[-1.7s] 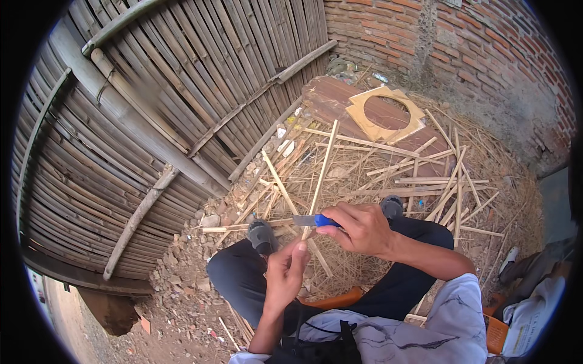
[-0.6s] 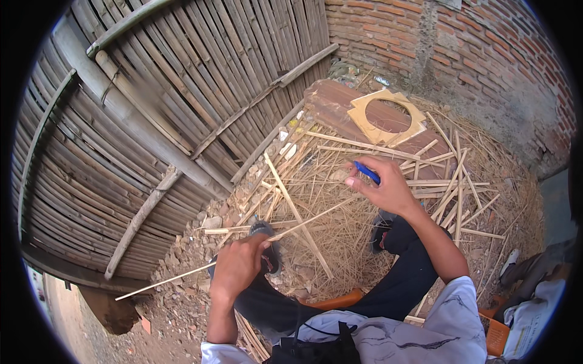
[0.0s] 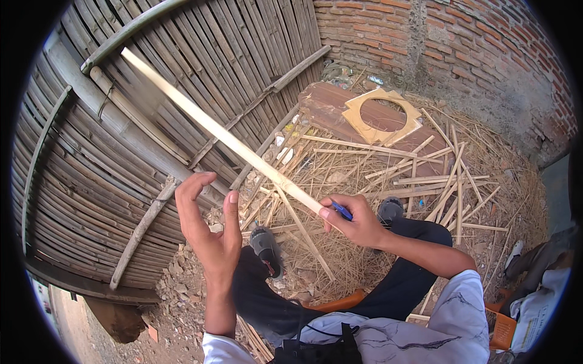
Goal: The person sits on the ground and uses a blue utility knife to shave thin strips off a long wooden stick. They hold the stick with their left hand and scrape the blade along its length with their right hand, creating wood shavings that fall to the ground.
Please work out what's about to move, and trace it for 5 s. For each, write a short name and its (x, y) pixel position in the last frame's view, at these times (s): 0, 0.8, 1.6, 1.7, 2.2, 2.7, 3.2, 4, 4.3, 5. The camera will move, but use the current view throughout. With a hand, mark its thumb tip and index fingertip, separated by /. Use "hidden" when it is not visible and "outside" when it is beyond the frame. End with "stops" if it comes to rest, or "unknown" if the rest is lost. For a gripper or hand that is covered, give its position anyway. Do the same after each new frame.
blue utility knife: (340, 209) (379, 170) (363, 178) (359, 182) (333, 210) (331, 207) (334, 202) (382, 150) (344, 190) (350, 200)
long flat bamboo stick: (232, 143) (354, 135) (366, 120) (367, 115) (345, 114) (337, 111) (342, 111) (325, 117) (331, 119) (363, 136)
left hand: (242, 194)/(224, 178) (335, 259)/(340, 248) (314, 222)/(332, 226) (313, 223)/(329, 223) (315, 226)/(321, 221) (313, 224)/(318, 223) (309, 230)/(314, 229) (303, 234)/(310, 234) (307, 234)/(306, 231) (308, 242)/(314, 237)
right hand: (322, 213)/(318, 212) (349, 176)/(341, 154) (349, 190)/(351, 175) (348, 191)/(353, 177) (328, 221)/(336, 202) (329, 217)/(335, 200) (331, 212)/(340, 196) (371, 156)/(376, 151) (325, 209)/(329, 194) (336, 215)/(334, 211)

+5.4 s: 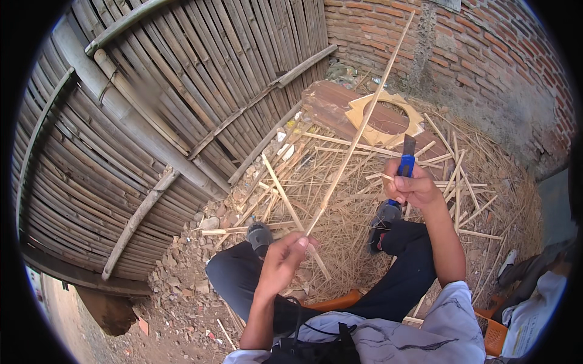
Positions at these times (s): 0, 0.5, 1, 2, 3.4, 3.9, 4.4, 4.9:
blue utility knife: (406, 164) (368, 169) (322, 214) (402, 137) (323, 214) (328, 204) stops
long flat bamboo stick: (363, 127) (317, 118) (324, 117) (346, 124) (326, 114) (333, 117) (331, 113) (331, 112)
left hand: (304, 239)/(314, 243) (294, 230)/(311, 231) (308, 231)/(316, 221) (309, 247)/(312, 234) (315, 233)/(318, 219) (309, 236)/(321, 225) (309, 236)/(318, 225) (310, 238)/(311, 223)
right hand: (396, 181)/(389, 185) (359, 176)/(363, 169) (321, 228)/(326, 210) (398, 141)/(400, 138) (324, 222)/(330, 204) (326, 214)/(335, 196) stops

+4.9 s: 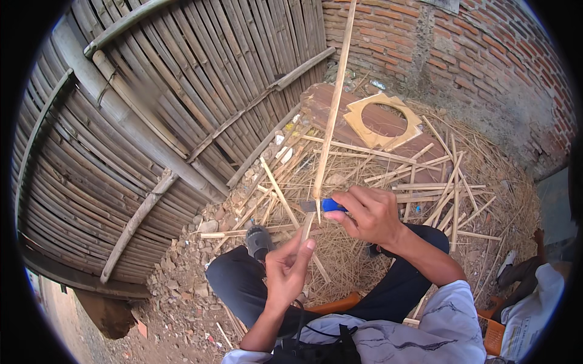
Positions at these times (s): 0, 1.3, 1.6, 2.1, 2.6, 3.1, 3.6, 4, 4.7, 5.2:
blue utility knife: (329, 206) (339, 208) (345, 207) (368, 191) (373, 176) (359, 182) (346, 195) (322, 229) (330, 208) (331, 204)
long flat bamboo stick: (333, 115) (351, 135) (359, 144) (364, 146) (338, 130) (354, 144) (334, 132) (327, 130) (334, 127) (335, 125)
left hand: (312, 241)/(313, 226) (317, 242)/(304, 226) (317, 245)/(311, 229) (310, 247)/(312, 236) (299, 240)/(316, 242) (314, 238)/(330, 252) (337, 248)/(319, 254) (321, 237)/(320, 259) (311, 238)/(314, 262) (310, 235)/(313, 261)
right hand: (328, 214)/(334, 197) (331, 215)/(336, 205) (336, 218)/(337, 212) (357, 214)/(354, 215) (355, 187)/(360, 184) (335, 198)/(327, 186) (340, 205)/(343, 192) (322, 238)/(327, 222) (329, 217)/(335, 203) (330, 213)/(337, 198)

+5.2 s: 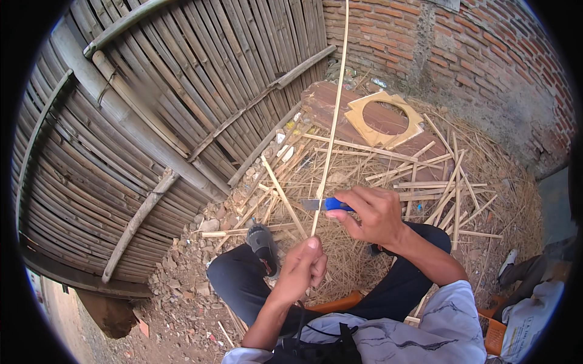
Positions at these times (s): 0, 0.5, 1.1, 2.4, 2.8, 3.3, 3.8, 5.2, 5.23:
blue utility knife: (332, 204) (333, 206) (335, 201) (360, 170) (394, 132) (429, 111) (360, 163) (360, 185) (352, 195)
long flat bamboo stick: (334, 124) (333, 123) (332, 124) (356, 126) (363, 152) (340, 191) (307, 142) (336, 132) (330, 131)
left hand: (310, 235)/(313, 261) (312, 240)/(311, 260) (315, 239)/(313, 255) (308, 252)/(305, 277) (297, 266)/(291, 286) (253, 290)/(250, 307) (276, 265)/(277, 270) (311, 261)/(312, 274) (310, 259)/(312, 270)
right hand: (330, 213)/(337, 198) (331, 214)/(339, 199) (334, 210)/(343, 196) (355, 180)/(364, 168) (391, 133)/(396, 129) (422, 108)/(426, 111) (357, 168)/(361, 159) (356, 187)/(362, 175) (348, 200)/(353, 186)

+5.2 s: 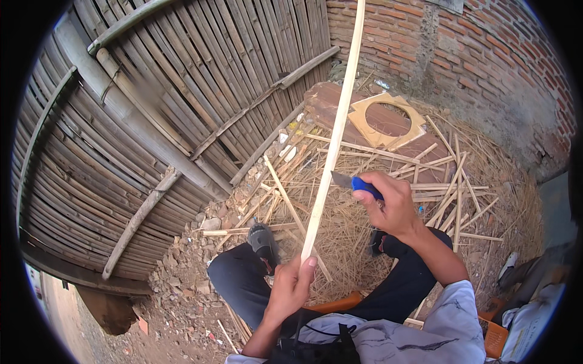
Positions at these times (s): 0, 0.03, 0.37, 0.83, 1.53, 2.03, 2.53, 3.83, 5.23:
blue utility knife: (361, 185) (353, 195) (323, 228) (383, 145) (321, 225) (368, 148) (366, 152) (371, 199) (333, 238)
long flat bamboo stick: (338, 133) (332, 131) (324, 132) (353, 140) (322, 131) (344, 145) (347, 138) (314, 167) (367, 140)
left hand: (312, 260)/(312, 274) (311, 259)/(312, 270) (314, 253)/(314, 249) (315, 267)/(312, 281) (310, 247)/(313, 260) (307, 264)/(307, 282) (282, 258)/(283, 250) (272, 279)/(285, 281) (305, 270)/(305, 254)
right hand: (357, 187)/(363, 175) (348, 200)/(354, 187) (321, 239)/(327, 221) (370, 156)/(376, 149) (320, 235)/(325, 220) (358, 158)/(362, 151) (362, 159)/(368, 150) (370, 200)/(368, 187) (332, 243)/(340, 229)

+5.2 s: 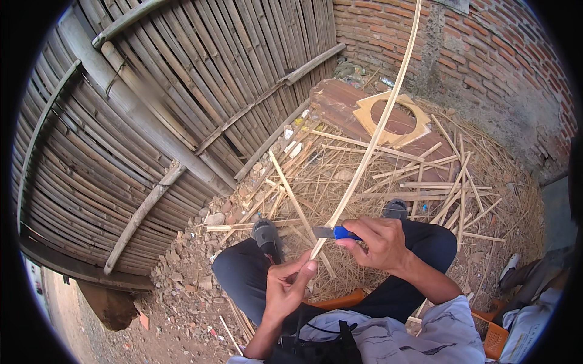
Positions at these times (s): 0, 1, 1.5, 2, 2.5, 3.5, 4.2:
blue utility knife: (342, 233) (439, 107) (382, 199) (378, 177) (374, 187) (332, 259) (413, 183)
long flat bamboo stick: (376, 136) (365, 185) (322, 156) (364, 155) (369, 162) (373, 139) (349, 149)
left hand: (312, 265)/(312, 250) (262, 303)/(265, 295) (273, 280)/(268, 274) (295, 273)/(290, 266) (318, 269)/(303, 268) (328, 265)/(316, 266) (303, 269)/(299, 278)
right hand: (340, 238)/(348, 224) (436, 106)/(438, 107) (385, 212)/(387, 195) (360, 189)/(355, 179) (353, 198)/(354, 189) (328, 265)/(332, 247) (404, 185)/(409, 178)

